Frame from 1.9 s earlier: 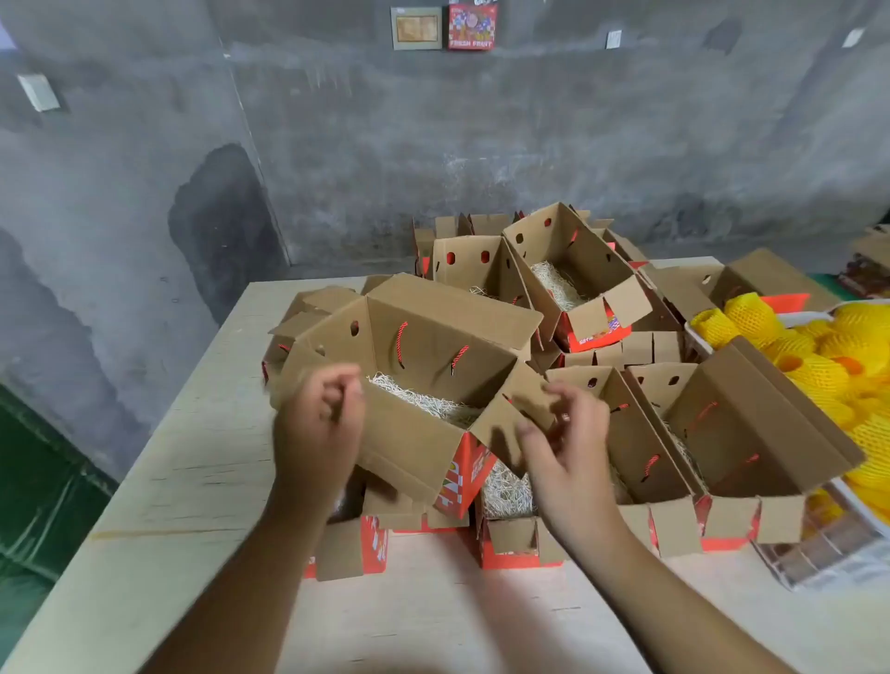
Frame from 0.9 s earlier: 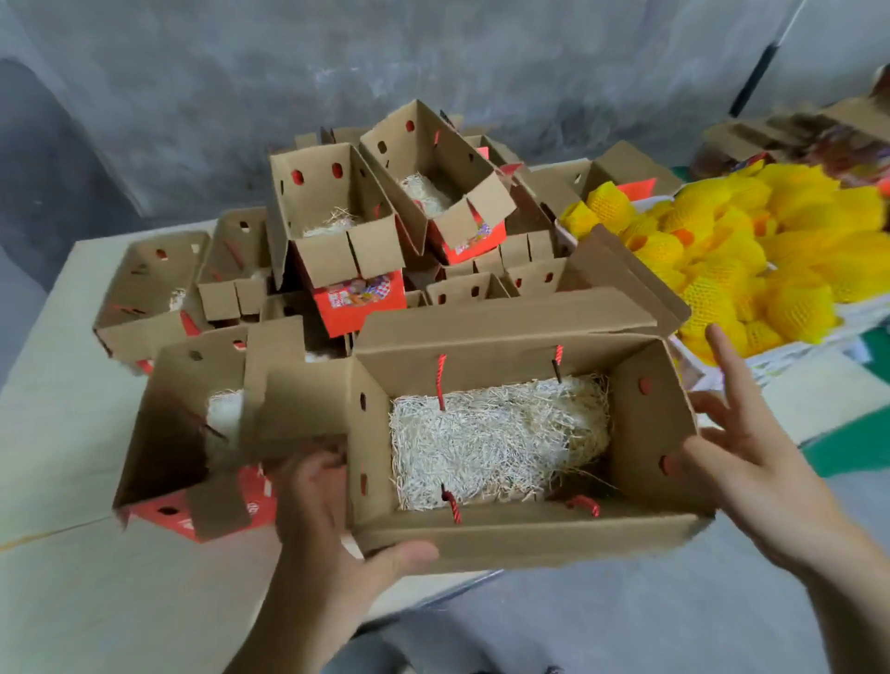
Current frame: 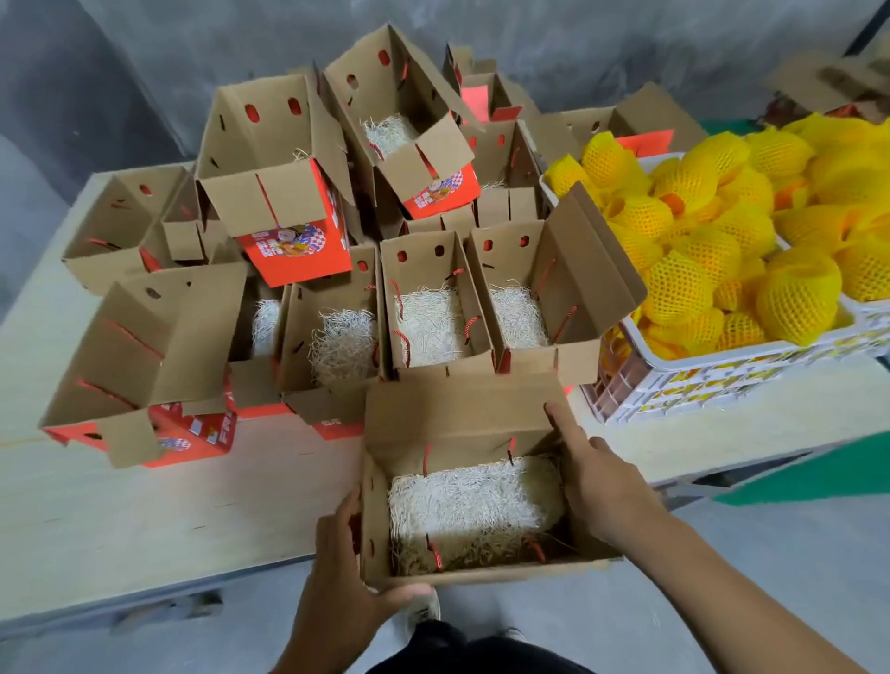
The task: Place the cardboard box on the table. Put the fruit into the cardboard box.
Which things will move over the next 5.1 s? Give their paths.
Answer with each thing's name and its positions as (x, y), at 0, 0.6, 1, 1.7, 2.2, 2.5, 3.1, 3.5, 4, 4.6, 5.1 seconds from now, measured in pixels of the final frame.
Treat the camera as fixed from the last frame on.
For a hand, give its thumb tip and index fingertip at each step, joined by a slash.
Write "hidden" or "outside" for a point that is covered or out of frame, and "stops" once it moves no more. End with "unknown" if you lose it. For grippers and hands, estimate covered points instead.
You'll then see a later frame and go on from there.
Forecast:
open cardboard box with paper filler: (476, 497) (443, 418) (437, 410) stops
fruit in yellow foam net: (676, 288) (676, 288) (676, 288) (699, 259) (699, 253) (696, 271) (510, 312) (406, 385) (404, 420) (386, 424) (399, 407)
fruit in yellow foam net: (798, 296) (798, 296) (798, 296) (798, 296) (800, 291) (778, 315) (582, 305) (463, 370) (442, 410) (429, 422) (444, 425)
left hand: (431, 604)/(358, 482) (401, 469)/(340, 388) (512, 356)/(520, 344) (677, 265)/(673, 242) (722, 234)/(687, 229) (730, 265)/(686, 244) (536, 308)/(501, 275) (427, 381)/(403, 357) (432, 399)/(405, 409) (408, 434)/(406, 433) (431, 409)/(438, 410)
right hand: (576, 470)/(551, 397) (529, 393)/(532, 349) (555, 346)/(552, 311) (681, 277)/(717, 239) (763, 285)/(836, 227) (763, 335)/(810, 278) (549, 316)/(585, 272) (438, 393)/(457, 351) (422, 421)/(454, 402) (436, 422)/(438, 410) (444, 401)/(439, 405)

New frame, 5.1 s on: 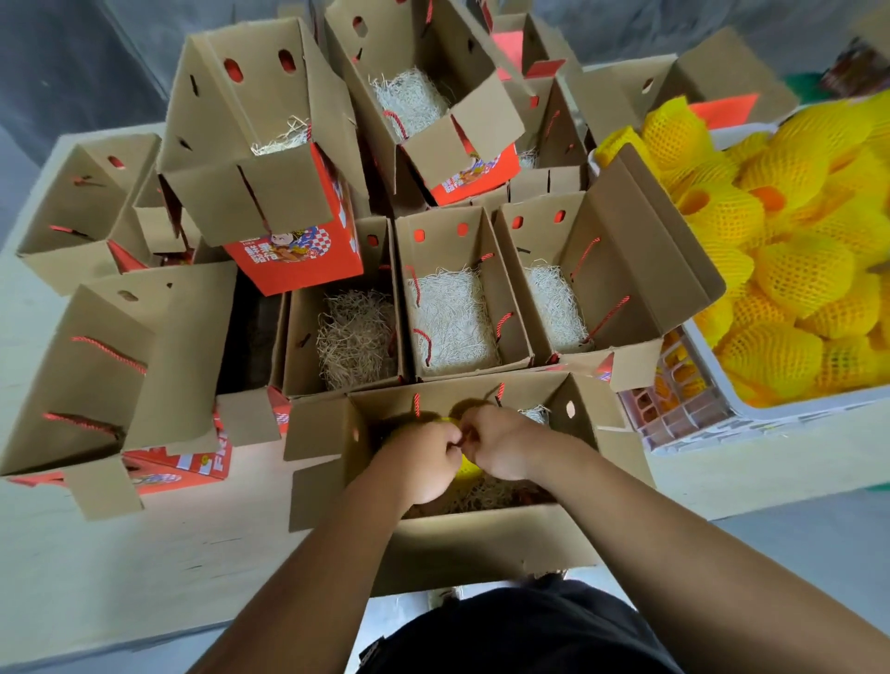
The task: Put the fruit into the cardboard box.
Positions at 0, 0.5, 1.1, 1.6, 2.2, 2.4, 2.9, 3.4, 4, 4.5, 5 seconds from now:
fruit in yellow foam net: (414, 434) (404, 456) stops
fruit in yellow foam net: (804, 272) (804, 272) (819, 278) (790, 302) (756, 313) (685, 343) (511, 410) (410, 416) (421, 426) (455, 429) (403, 511)
fruit in yellow foam net: outside outside outside outside outside (803, 331) (579, 379) (506, 429) (504, 455) (508, 463) (508, 463)
left hand: (455, 448)/(461, 445) (730, 316)/(752, 291) (851, 285)/(770, 263) (790, 262)/(795, 277) (760, 269)/(778, 271) (688, 298)/(711, 313) (501, 373)/(509, 372) (417, 389)/(384, 368) (415, 409)/(414, 402) (370, 420)/(389, 391) (347, 464)/(378, 427)
right hand: (471, 442)/(464, 443) (761, 293)/(754, 266) (819, 293)/(858, 240) (885, 322)/outside outside (852, 279)/(824, 289) (590, 323)/(590, 327) (494, 423)/(501, 405) (483, 405)/(509, 402) (447, 427)/(460, 411) (414, 501)/(399, 481)

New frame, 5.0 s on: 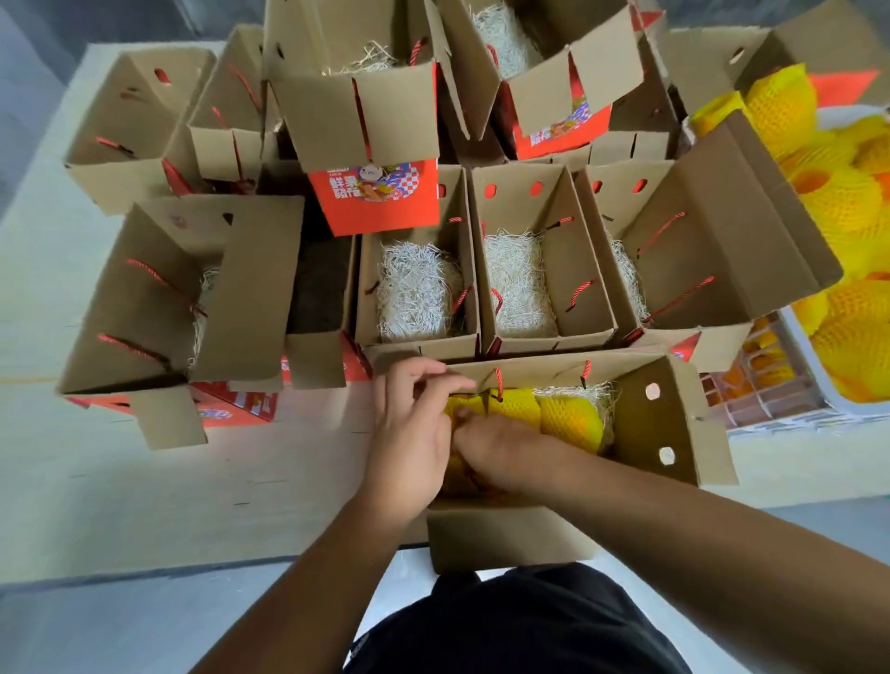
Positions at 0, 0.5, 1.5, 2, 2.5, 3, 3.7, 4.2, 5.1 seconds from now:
fruit in yellow foam net: (459, 470) (465, 462) (477, 448) stops
fruit in yellow foam net: (859, 354) (859, 354) outside outside (860, 315) (545, 364) (513, 438) (538, 453) (546, 444)
fruit in yellow foam net: outside outside outside outside outside (627, 352) (564, 431) (567, 422) (563, 422)
left hand: (427, 416)/(462, 382) (546, 378)/(561, 359) outside/(879, 324) outside (865, 276)/(814, 263) (557, 324)/(530, 319) (532, 451)/(507, 405) (569, 453)/(557, 445) (552, 460)/(544, 454)
right hand: (476, 461)/(458, 439) (541, 395)/(532, 387) outside outside outside (596, 383)/(610, 319) (575, 457)/(559, 405) (567, 442)/(580, 391) (573, 419)/(572, 376)

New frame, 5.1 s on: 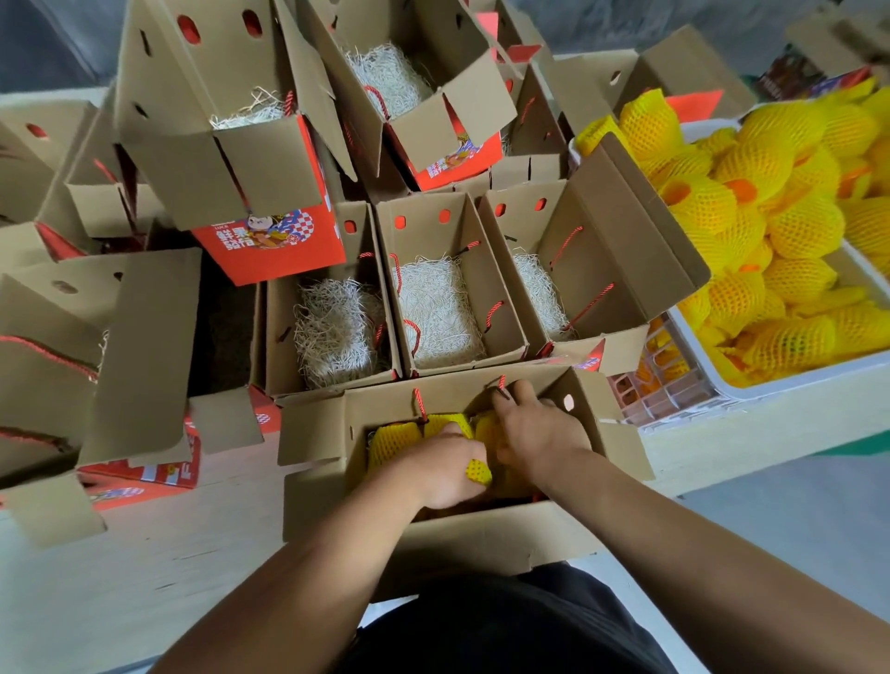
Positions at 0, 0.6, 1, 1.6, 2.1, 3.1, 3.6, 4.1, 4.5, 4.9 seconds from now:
fruit in yellow foam net: (476, 470) (475, 478) (451, 492) hidden hidden (645, 436) (645, 436) hidden hidden hidden
fruit in yellow foam net: (793, 343) (793, 343) (793, 343) (793, 343) (790, 337) (804, 301) (784, 272) (688, 298) (440, 380) (430, 443)
fruit in yellow foam net: (804, 224) (804, 224) (804, 224) (804, 224) (804, 224) (804, 224) (826, 221) (788, 263) (533, 347) (482, 398)
left hand: (485, 484)/(478, 478) (470, 475)/(449, 476) (444, 470)/(434, 479) (574, 367)/(584, 385) (787, 317)/(798, 302) (842, 323)/(782, 283) (818, 269)/(752, 238) (762, 309)/(671, 280) (451, 384)/(439, 353) (438, 439)/(418, 405)
right hand: (501, 439)/(497, 396) (527, 469)/(522, 461) (476, 496)/(475, 496) (599, 358)/(588, 356) (778, 351)/(776, 321) (867, 261)/(790, 267) (801, 248)/(843, 208) (766, 288)/(778, 236) (545, 366)/(531, 321) (471, 425)/(499, 391)

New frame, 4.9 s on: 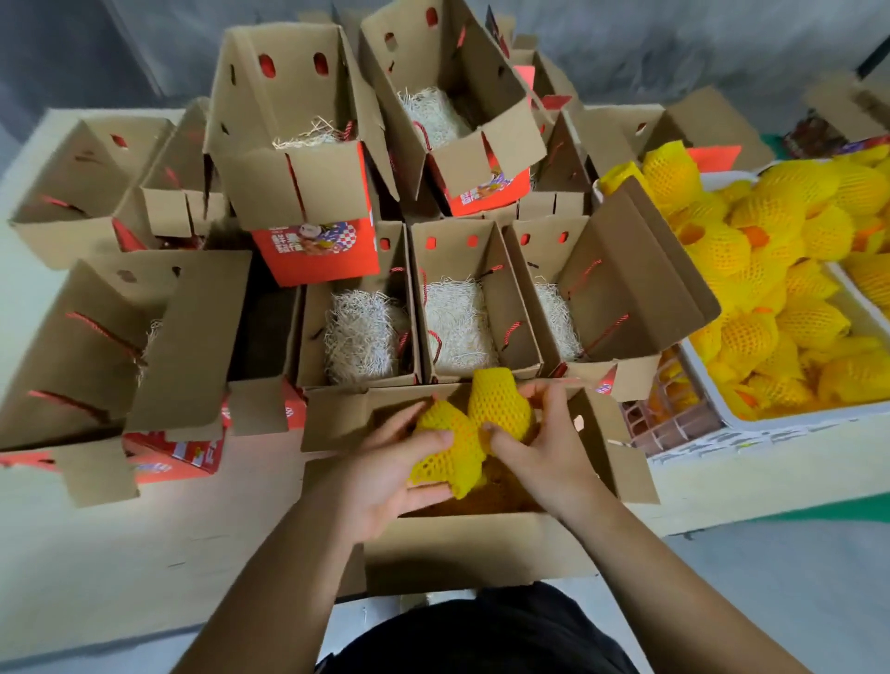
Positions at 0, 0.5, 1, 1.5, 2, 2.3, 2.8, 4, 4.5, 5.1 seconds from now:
fruit in yellow foam net: (445, 445) (422, 429) (408, 423) (399, 443) (414, 456) stops
fruit in yellow foam net: (498, 404) (465, 439) (463, 439) (469, 445) (463, 450) stops
fruit in yellow foam net: hidden hidden hidden hidden hidden hidden (761, 358) (809, 294) (818, 307) (525, 395)
fruit in yellow foam net: (702, 283) (702, 283) (702, 283) (702, 283) (702, 283) (702, 283) (702, 283) (711, 269) (836, 282) (603, 370)
left hand: (455, 438)/(436, 408) (449, 429)/(402, 409) (414, 466)/(411, 431) (457, 455)/(460, 454) (567, 392)/(585, 387) (749, 333)/(769, 334) (759, 365)/(759, 342) (878, 285)/(751, 292) outside/(775, 291) (553, 380)/(515, 362)
right hand: (486, 429)/(514, 400) (468, 442)/(479, 419) (460, 438)/(483, 438) (481, 446)/(487, 443) (578, 399)/(562, 391) (755, 342)/(743, 324) (739, 367)/(750, 319) (708, 309)/(719, 274) (859, 276)/(835, 259) (616, 392)/(592, 341)

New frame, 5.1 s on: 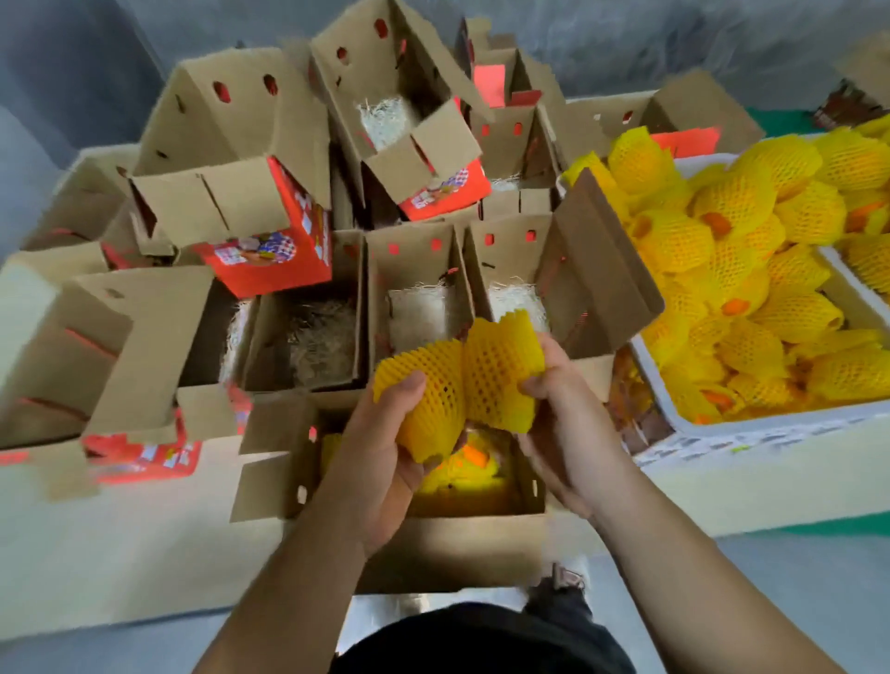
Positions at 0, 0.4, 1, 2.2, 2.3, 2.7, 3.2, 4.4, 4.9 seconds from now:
fruit in yellow foam net: (424, 396) (312, 434) (378, 414) (440, 426) (438, 427) (429, 428) (432, 426) (344, 497) (353, 508)
fruit in yellow foam net: (502, 370) (444, 438) hidden (499, 426) stops
left hand: (433, 380)/(430, 363) (317, 413)/(322, 391) (339, 390)/(374, 379) (376, 510)/(384, 502) (370, 515)/(377, 507) (378, 512)/(373, 511) (355, 442)/(360, 413) (332, 448)/(357, 423) (381, 416)/(407, 404)
right hand: (511, 392)/(495, 340) (436, 465)/(456, 420) (359, 437)/(387, 407) (421, 439)/(455, 409) (420, 443)/(453, 410) (410, 446)/(451, 403) (418, 451)/(448, 406) (352, 517)/(335, 483) (367, 476)/(365, 469)

